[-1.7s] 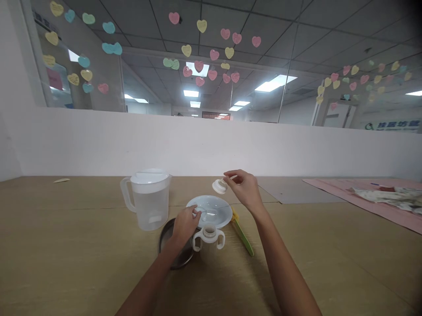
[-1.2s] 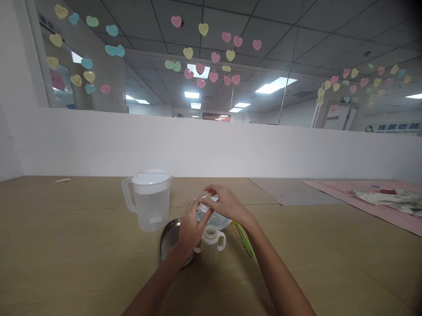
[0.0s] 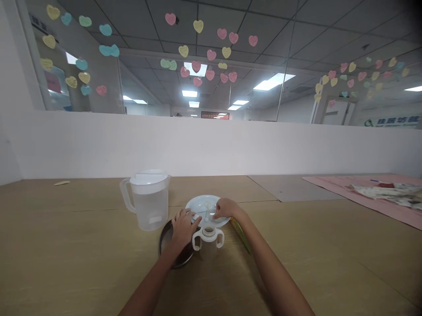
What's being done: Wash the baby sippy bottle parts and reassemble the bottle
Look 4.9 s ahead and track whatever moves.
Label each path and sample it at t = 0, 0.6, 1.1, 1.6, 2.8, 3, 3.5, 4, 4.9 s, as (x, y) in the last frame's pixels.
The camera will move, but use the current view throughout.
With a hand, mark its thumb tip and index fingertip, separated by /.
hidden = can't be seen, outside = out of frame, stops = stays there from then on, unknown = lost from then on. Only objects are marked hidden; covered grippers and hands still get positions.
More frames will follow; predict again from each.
translucent lidded pitcher: (150, 201) (150, 201) (153, 202) (168, 200) (166, 196) (168, 196) (172, 192) (172, 190) (174, 196)
left hand: (199, 218)/(197, 217) (111, 202)/(117, 198) (131, 195)/(130, 204) (158, 182)/(155, 183) (155, 179)/(155, 182) (154, 178)/(155, 181) (161, 174)/(161, 180) (162, 172)/(161, 179) (170, 175)/(168, 180)
right hand: (215, 221)/(218, 215) (253, 202)/(252, 214) (245, 215)/(247, 222) (247, 215)/(248, 221) stops

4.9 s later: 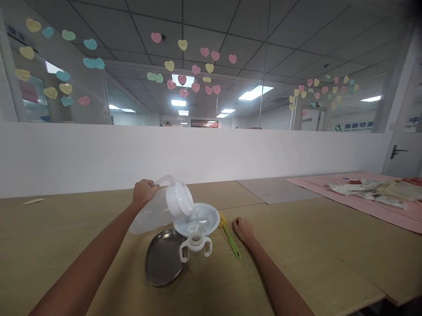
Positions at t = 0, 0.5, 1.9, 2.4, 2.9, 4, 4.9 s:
translucent lidded pitcher: (162, 208) hidden hidden hidden (128, 222) stops
yellow sponge brush with green handle: (230, 236) (230, 236) (230, 236) (230, 236) (230, 236) (224, 206) (223, 205)
thin straw with white weighted end: (196, 217) (196, 217) (196, 217) (196, 217) (196, 217) (199, 201) (197, 198)
right hand: (235, 221)/(237, 226) (236, 221)/(237, 225) (236, 221)/(237, 226) (236, 221)/(237, 225) (235, 220)/(236, 226) (226, 211)/(224, 208) (227, 216)/(222, 206)

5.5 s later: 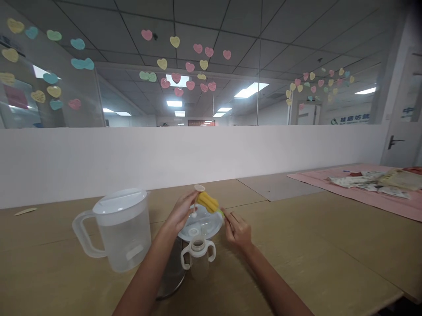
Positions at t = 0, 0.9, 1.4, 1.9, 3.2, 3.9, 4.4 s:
thin straw with white weighted end: (196, 199) (198, 197) (157, 248) (165, 256) (162, 266) stops
clear plastic bottle cap: (205, 226) (205, 226) (205, 226) (205, 226) (198, 223) (195, 197) (204, 203)
left hand: (199, 191)/(203, 191) (201, 191)/(207, 192) (179, 221)/(172, 220) (184, 218)/(181, 222) (198, 222)/(200, 211) (199, 200)/(196, 189) (210, 211)/(210, 198)

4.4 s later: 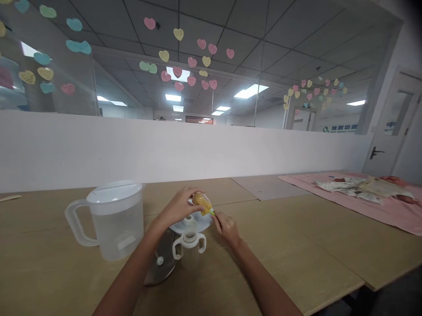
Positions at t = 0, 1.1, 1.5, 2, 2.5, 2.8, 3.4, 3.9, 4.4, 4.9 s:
clear silicone nipple: hidden hidden hidden hidden hidden hidden (196, 207) (182, 223) (168, 240) (167, 249)
clear plastic bottle cap: (198, 198) (172, 207) (159, 234) (164, 239) stops
left hand: (204, 206)/(204, 194) (176, 214)/(175, 202) (161, 238)/(163, 227) (175, 225)/(181, 217) unknown
right hand: (215, 218)/(212, 213) (210, 219)/(210, 219) (216, 215)/(216, 217) (216, 214)/(217, 218) (216, 215)/(218, 220) (215, 215)/(218, 221) (213, 218)/(214, 220) (215, 215)/(215, 214) stops

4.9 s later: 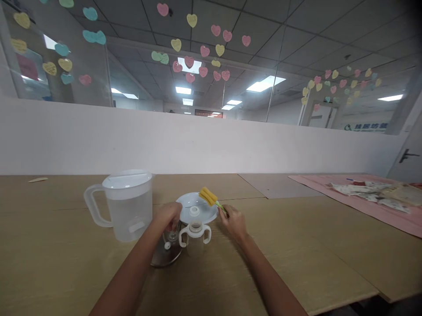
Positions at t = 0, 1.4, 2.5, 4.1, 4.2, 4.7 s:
yellow sponge brush with green handle: (218, 205) (216, 207) (219, 208) (226, 204) (227, 202) (228, 193)
sippy bottle body with white handles: (195, 238) (195, 238) (195, 238) (195, 238) (195, 238) (201, 229)
white screw collar ring: (194, 212) (192, 191) (208, 199) (170, 235) stops
left hand: (178, 235)/(178, 227) (193, 189)/(189, 196) (207, 205)/(213, 193) (196, 212)/(189, 214) (203, 221)/(199, 215) (203, 236)/(210, 217)
right hand: (220, 209)/(221, 210) (219, 210)/(219, 212) (221, 213)/(220, 210) (229, 209)/(228, 207) (232, 210)/(229, 206) (235, 207)/(231, 195)

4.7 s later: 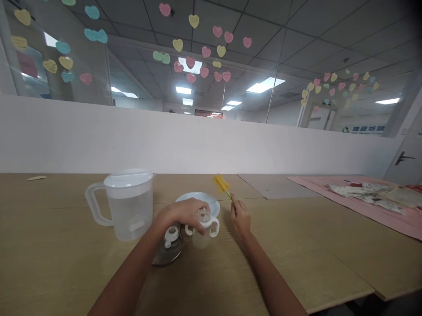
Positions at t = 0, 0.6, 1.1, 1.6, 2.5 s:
yellow sponge brush with green handle: (228, 193) (222, 202) (216, 208) (228, 198) hidden
sippy bottle body with white handles: (202, 228) (189, 191) (198, 202) (184, 192) (216, 240)
left hand: (204, 235)/(210, 217) (202, 201)/(203, 184) (202, 207)/(207, 201) (191, 196)/(198, 192) (228, 244)/(233, 217)
right hand: (235, 207)/(231, 195) (228, 208)/(224, 209) (216, 211)/(218, 207) (233, 203)/(234, 208) (231, 216)/(230, 218)

